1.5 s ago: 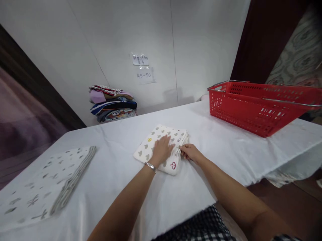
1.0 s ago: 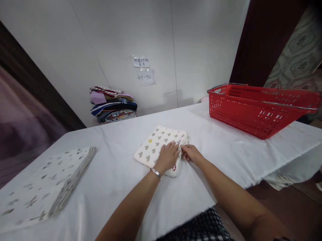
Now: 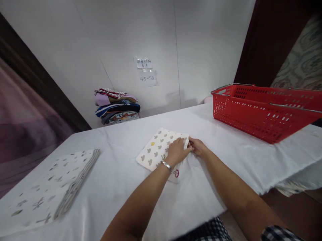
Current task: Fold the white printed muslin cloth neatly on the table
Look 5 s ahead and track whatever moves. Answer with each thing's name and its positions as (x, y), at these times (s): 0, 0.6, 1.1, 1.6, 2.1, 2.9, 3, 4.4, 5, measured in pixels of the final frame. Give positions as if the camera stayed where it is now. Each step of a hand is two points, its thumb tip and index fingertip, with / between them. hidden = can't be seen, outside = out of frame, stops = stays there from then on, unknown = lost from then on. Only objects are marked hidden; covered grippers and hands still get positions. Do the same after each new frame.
left hand: (190, 148)/(186, 142) (190, 146)/(185, 137) (182, 141)/(184, 137) (181, 141)/(183, 137) (186, 142)/(186, 138) (170, 141)/(165, 136) (171, 141)/(166, 136) (150, 143)/(146, 143) (152, 148)/(149, 144)
right hand: (188, 137)/(189, 142) (188, 140)/(188, 141) (185, 141)/(187, 143) (188, 141)/(190, 143) (187, 137)/(189, 143) (188, 141)/(189, 144) (189, 138)/(189, 139) (186, 141)/(185, 142) (185, 146)/(189, 149)

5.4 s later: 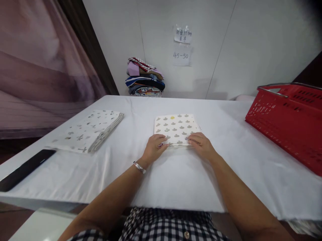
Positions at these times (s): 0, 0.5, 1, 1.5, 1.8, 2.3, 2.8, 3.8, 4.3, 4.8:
left hand: (168, 145)/(168, 141) (168, 143)/(170, 144) (169, 145)/(170, 144) (170, 145)/(171, 145) (170, 145)/(171, 144) (166, 145)/(171, 146) (165, 145)/(170, 146) (164, 147)/(171, 146) (168, 149)/(173, 144) (153, 138)/(160, 133)
right hand: (191, 141)/(187, 139) (190, 141)/(185, 141) (190, 142)/(186, 141) (189, 143)/(185, 143) (191, 142)/(187, 140) (195, 139)/(189, 140) (200, 142)/(195, 139) (184, 149)/(180, 138) (181, 145)/(180, 137) unknown

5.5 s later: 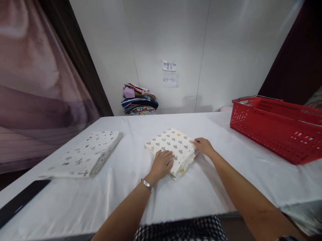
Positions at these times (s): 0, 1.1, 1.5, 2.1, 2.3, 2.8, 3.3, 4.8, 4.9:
left hand: (171, 160)/(175, 157) (188, 143)/(185, 137) (196, 160)/(194, 151) (158, 157)/(161, 149) (148, 152)/(151, 143) (148, 146)/(151, 143) (148, 149)/(151, 143) (157, 149)/(160, 146) (163, 151)/(166, 147)
right hand: (194, 142)/(193, 144) (198, 146)/(195, 141) (194, 147)/(190, 144) (183, 166)/(177, 155) (175, 182)/(168, 165) (178, 171)/(169, 166) (180, 170)/(170, 166) (179, 177)/(173, 177) (178, 177)/(173, 177)

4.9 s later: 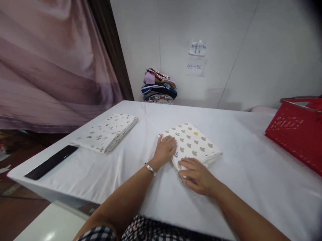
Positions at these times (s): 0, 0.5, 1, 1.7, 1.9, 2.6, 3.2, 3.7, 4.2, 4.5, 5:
left hand: (174, 146)/(177, 142) (168, 140)/(164, 132) (169, 133)/(165, 126) (168, 149)/(163, 143) (167, 152)/(163, 147) (167, 155)/(166, 150) (166, 157)/(166, 152) (166, 157)/(168, 155) (169, 149)/(168, 152) (178, 149)/(176, 140) (193, 143)/(190, 136)
right hand: (185, 179)/(179, 177) (209, 148)/(210, 141) (211, 157)/(209, 143) (213, 148)/(213, 142) (212, 149)/(209, 144) (198, 161)/(196, 163) (198, 158)/(196, 157) (169, 140)/(168, 132) (167, 143)/(167, 135) (187, 134)/(184, 132) (210, 142)/(210, 137)

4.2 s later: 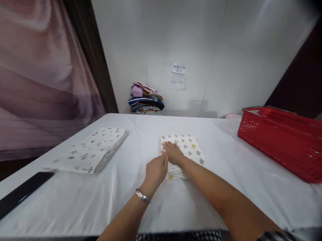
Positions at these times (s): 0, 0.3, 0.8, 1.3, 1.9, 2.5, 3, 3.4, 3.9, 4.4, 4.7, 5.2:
folded white muslin cloth with grey mushroom print: (182, 155) (181, 156) (182, 155) (182, 152) (184, 152) (181, 155) (180, 157) (182, 155) (184, 156) (190, 147) stops
left hand: (167, 158)/(166, 161) (175, 157)/(172, 149) (188, 149)/(184, 143) (194, 144)/(190, 139) (198, 151)/(195, 145) (201, 159)/(198, 150) unknown
right hand: (163, 153)/(162, 145) (181, 142)/(177, 140) (201, 146)/(200, 143) (197, 153)/(199, 144) (202, 158)/(199, 152) (196, 135)/(196, 133) (196, 132)/(196, 130) (187, 145)/(186, 141) (199, 156)/(200, 144) (195, 149)/(191, 146) (192, 157)/(189, 156) (192, 156)/(188, 157)

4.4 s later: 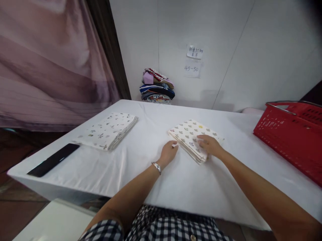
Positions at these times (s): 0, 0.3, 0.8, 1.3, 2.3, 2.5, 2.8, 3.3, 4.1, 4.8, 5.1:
left hand: (177, 146)/(177, 143) (171, 135)/(174, 132) (174, 134)/(177, 134) (173, 135)/(176, 135) (173, 134)/(177, 134) (173, 134)/(176, 135) (173, 137)/(177, 134) (175, 135)/(177, 134) (174, 136)/(177, 133) (172, 133)/(172, 132) (172, 136)/(172, 139)
right hand: (199, 141)/(196, 138) (195, 148)/(193, 147) (195, 147)/(191, 148) (192, 152)/(190, 150) (196, 149)/(192, 147) (194, 151)/(191, 149) (194, 153)/(192, 149) (196, 151)/(194, 147) (199, 150)/(194, 146) (195, 152)/(192, 148) (186, 145)/(184, 140)

